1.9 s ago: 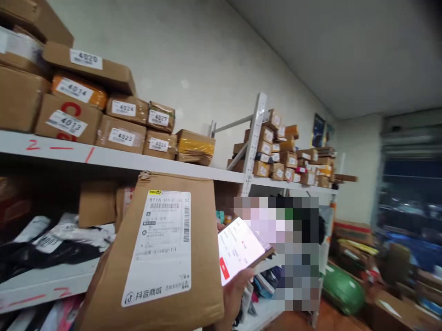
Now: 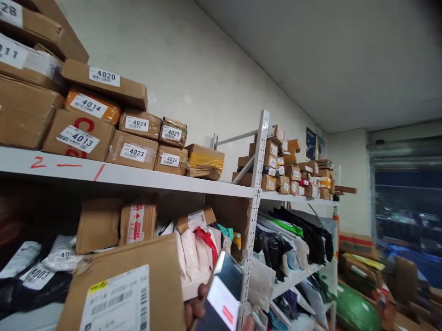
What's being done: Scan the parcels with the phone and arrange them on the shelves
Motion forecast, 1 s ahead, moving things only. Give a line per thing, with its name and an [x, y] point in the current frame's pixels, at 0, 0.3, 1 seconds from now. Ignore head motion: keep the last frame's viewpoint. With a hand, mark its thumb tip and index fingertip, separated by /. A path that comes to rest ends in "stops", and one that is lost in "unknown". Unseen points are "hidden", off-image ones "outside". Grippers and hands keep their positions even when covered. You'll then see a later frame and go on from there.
smartphone: [222, 296] [295, 227] [232, 133]
brown cardboard box with white shipping label: hidden [217, 205] [212, 134]
right hand: [238, 303]/[203, 270] [330, 227]/[294, 198] [246, 136]/[235, 126]

